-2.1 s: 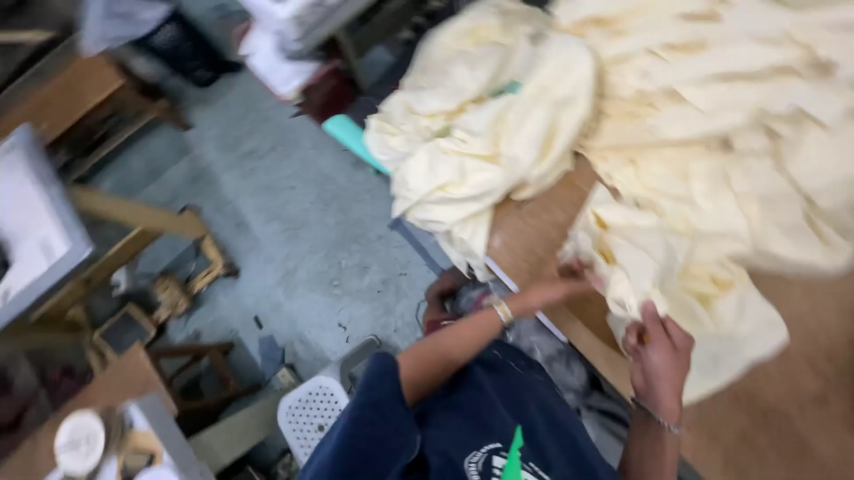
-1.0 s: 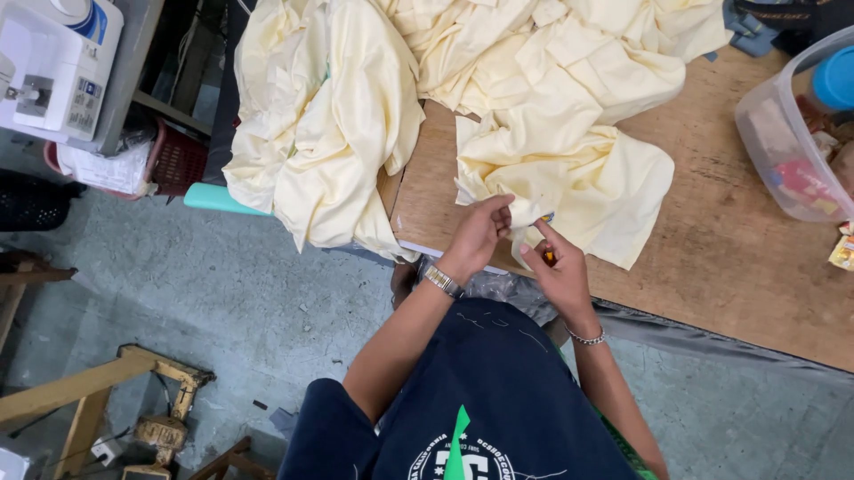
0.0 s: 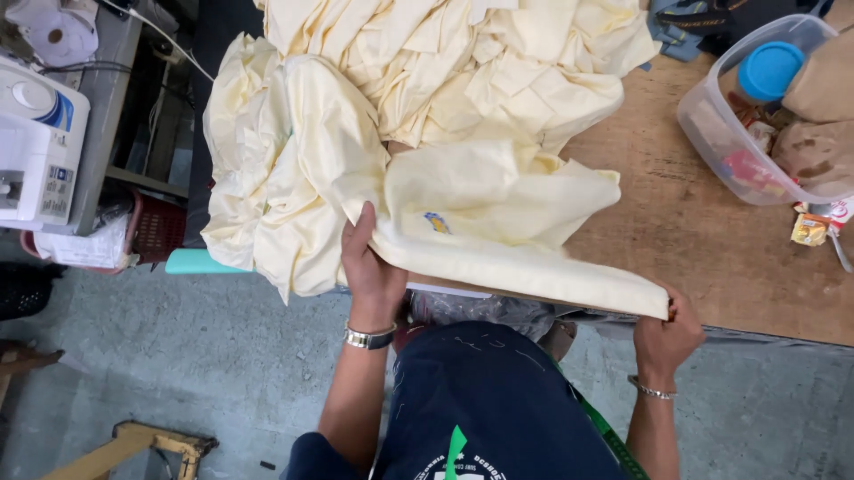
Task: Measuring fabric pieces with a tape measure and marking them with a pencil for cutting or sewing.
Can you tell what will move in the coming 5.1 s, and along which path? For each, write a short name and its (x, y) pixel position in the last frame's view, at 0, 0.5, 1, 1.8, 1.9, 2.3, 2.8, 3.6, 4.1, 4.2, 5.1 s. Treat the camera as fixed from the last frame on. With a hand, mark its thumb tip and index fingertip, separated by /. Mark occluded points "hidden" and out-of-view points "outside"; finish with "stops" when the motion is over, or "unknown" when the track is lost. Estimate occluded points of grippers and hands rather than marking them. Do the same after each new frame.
cream shirt with blue and yellow logo: (500, 220) (610, 98) (631, 81) (562, 137) (544, 149) (517, 180) (514, 188) stops
green tape measure: (603, 429) (603, 429) (603, 429) (603, 429) (603, 429) (603, 429) (603, 429) (619, 384) (578, 382) (571, 377) (552, 363)
yellow pencil: hidden hidden hidden (759, 247) (710, 263) (654, 284) (631, 298) (579, 329) hidden hidden hidden
left hand: (371, 197)/(379, 182) (424, 131)/(396, 88) (359, 10)/(360, 25) (402, 130)/(395, 119) (409, 168)/(401, 161) (400, 233)/(386, 231) (377, 264)/(378, 273) (535, 298)/(546, 306) (479, 308)/(478, 315) (493, 314)/(493, 320) (476, 312)/(476, 316)
right hand: (654, 291)/(656, 284) (774, 191)/(776, 191) (818, 218)/(804, 235) (736, 220)/(732, 219) (690, 243)/(693, 233) (637, 282)/(642, 284) (637, 318)/(651, 320) (553, 327)/(538, 321) (560, 325)/(558, 312) (515, 324)/(510, 304) (523, 315)/(528, 328)

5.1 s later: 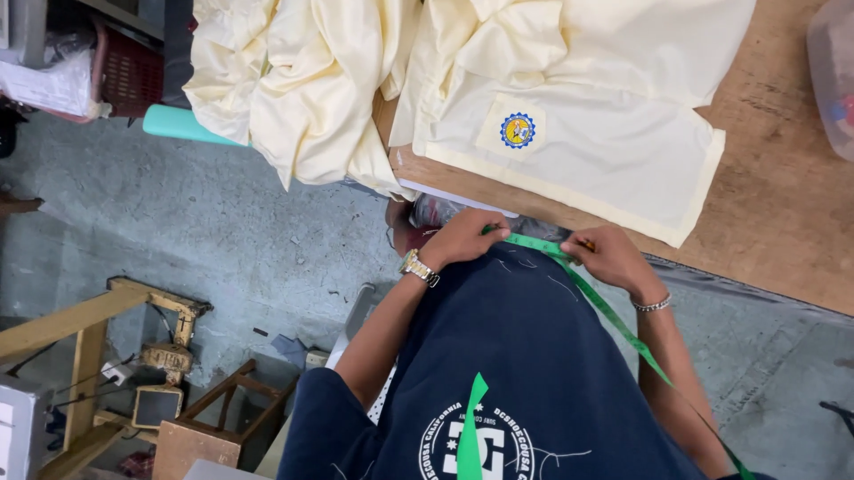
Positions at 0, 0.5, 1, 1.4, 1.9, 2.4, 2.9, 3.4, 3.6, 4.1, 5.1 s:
green tape measure: (607, 309) (607, 317) (595, 317) (588, 303) (580, 290) (569, 273) (563, 270) (560, 268) (559, 270) (548, 265) (546, 265)
yellow pencil: hidden hidden (496, 177) (489, 172) (494, 142) (431, 139) (421, 143) (423, 146) (419, 143) (431, 147) (459, 158)
left hand: (510, 231)/(508, 236) (511, 214)/(510, 220) (428, 170)/(421, 160) (457, 197)/(446, 161) (455, 194)/(442, 157) (453, 193)/(440, 158) (447, 189)/(436, 157) (448, 189)/(437, 157) (447, 188)/(439, 157) (443, 193)/(439, 160) (445, 196)/(437, 158)
right hand: (562, 243)/(564, 258) (540, 230)/(545, 234) (492, 179)/(495, 182) (485, 173)/(487, 176) (484, 144)/(481, 155) (427, 132)/(426, 139) (417, 145)/(411, 145) (418, 146)/(413, 148) (414, 145)/(416, 145) (411, 142)/(422, 146) (449, 162)/(442, 150)

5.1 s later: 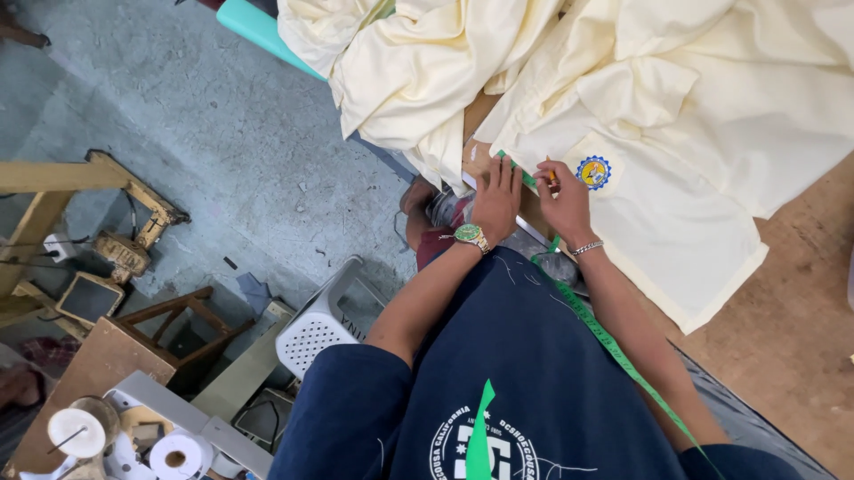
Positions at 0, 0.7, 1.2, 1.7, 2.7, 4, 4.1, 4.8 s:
green tape measure: (582, 309) (579, 320) (575, 315) (575, 320) (570, 316) (559, 303) (558, 304) (560, 296)
yellow pencil: (551, 180) (546, 185) (543, 177) (551, 177) (536, 190) (533, 181) (532, 180) (576, 208)
left hand: (509, 208)/(518, 170) (511, 206)/(520, 170) (516, 194)/(524, 178) (521, 177)/(519, 179) stops
right hand: (541, 180)/(538, 166) (534, 197)/(534, 182) (536, 185)/(535, 180) (543, 179)/(541, 170) (534, 194)/(529, 183) (529, 184)/(532, 183) (527, 181)/(534, 185) (567, 204)/(557, 194)

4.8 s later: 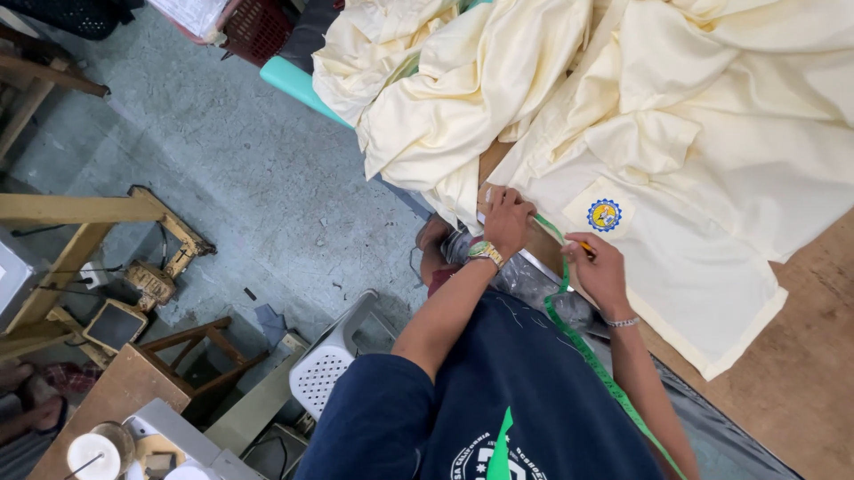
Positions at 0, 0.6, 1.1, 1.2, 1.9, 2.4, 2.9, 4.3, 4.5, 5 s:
green tape measure: (571, 333) (573, 343) (587, 362) (588, 366) (581, 365) (577, 365) (578, 366) (571, 360) stops
yellow pencil: (584, 248) (613, 277) (579, 248) (570, 245) (561, 235) (569, 232) (565, 233) (557, 227) stops
left hand: (531, 219)/(531, 216) (537, 261)/(548, 232) (552, 280)/(563, 246) (548, 274)/(559, 244) (530, 223)/(544, 221) (539, 216)/(541, 216) (533, 218)/(541, 214) (531, 219)/(535, 218) stops
right hand: (576, 244)/(565, 235) (604, 271)/(600, 260) (569, 251)/(570, 238) (560, 249)/(560, 237) (554, 245)/(557, 235) (561, 236)/(561, 229) (560, 240)/(557, 230) (555, 232)/(551, 224) stops

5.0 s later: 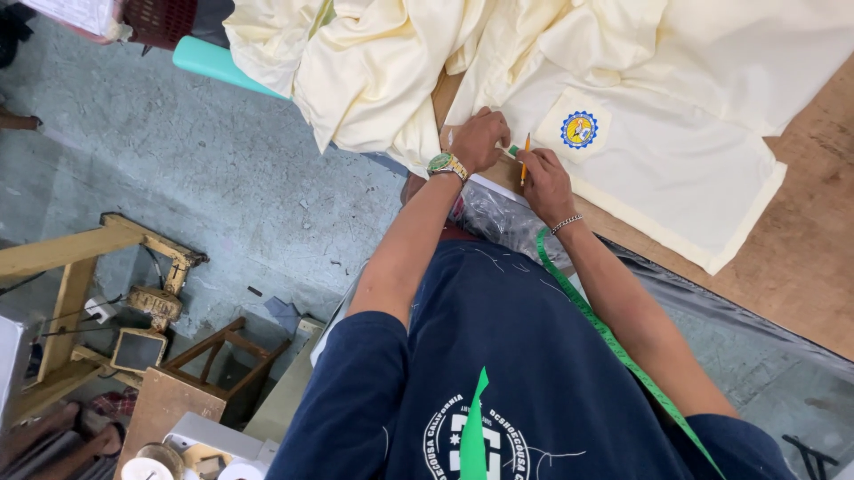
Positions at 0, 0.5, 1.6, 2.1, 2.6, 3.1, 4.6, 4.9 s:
green tape measure: (568, 288) (569, 289) (583, 298) (592, 317) (596, 313) (597, 330) (586, 329) (588, 330)
yellow pencil: (524, 160) (524, 160) (608, 179) (612, 188) (613, 187) (569, 171) (578, 191) (573, 194)
left hand: (501, 152)/(503, 149) (505, 158)/(521, 146) (508, 191)/(530, 166) (515, 198)/(537, 162) (515, 200)/(542, 166) (519, 201)/(546, 166) (550, 168)/(543, 167) (550, 168)/(544, 167)
right hand: (529, 162)/(518, 158) (527, 163)/(516, 159) (595, 184)/(600, 171) (602, 193)/(606, 180) (605, 195)/(608, 181) (565, 183)/(566, 166) (569, 186)/(568, 177) (567, 190)/(566, 178)

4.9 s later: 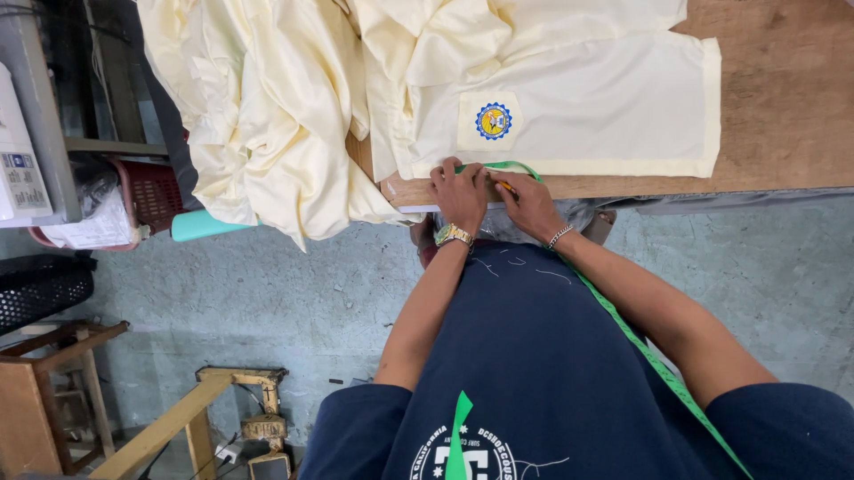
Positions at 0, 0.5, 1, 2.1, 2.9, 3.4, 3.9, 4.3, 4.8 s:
green tape measure: (598, 296) (596, 297) (582, 284) (577, 270) (584, 256) (590, 223) (588, 173) (628, 208) (611, 204)
yellow pencil: (504, 185) (502, 183) (492, 177) (529, 182) (604, 143) (587, 150) (606, 138) (560, 163) (538, 165)
left hand: (483, 169)/(478, 171) (482, 170)/(478, 172) (484, 171)/(478, 172) (480, 176)/(478, 173) (495, 199)/(480, 170) (490, 202)/(474, 175) (492, 201)/(481, 174) (504, 204)/(500, 179) (489, 195)/(480, 172)
right hand: (498, 185)/(490, 175) (496, 182)/(489, 174) (488, 177)/(494, 176) (516, 176)/(509, 180) (584, 168)/(585, 159) (575, 172)/(581, 167) (592, 159)/(601, 156) (554, 196)/(550, 174) (537, 191)/(530, 169)

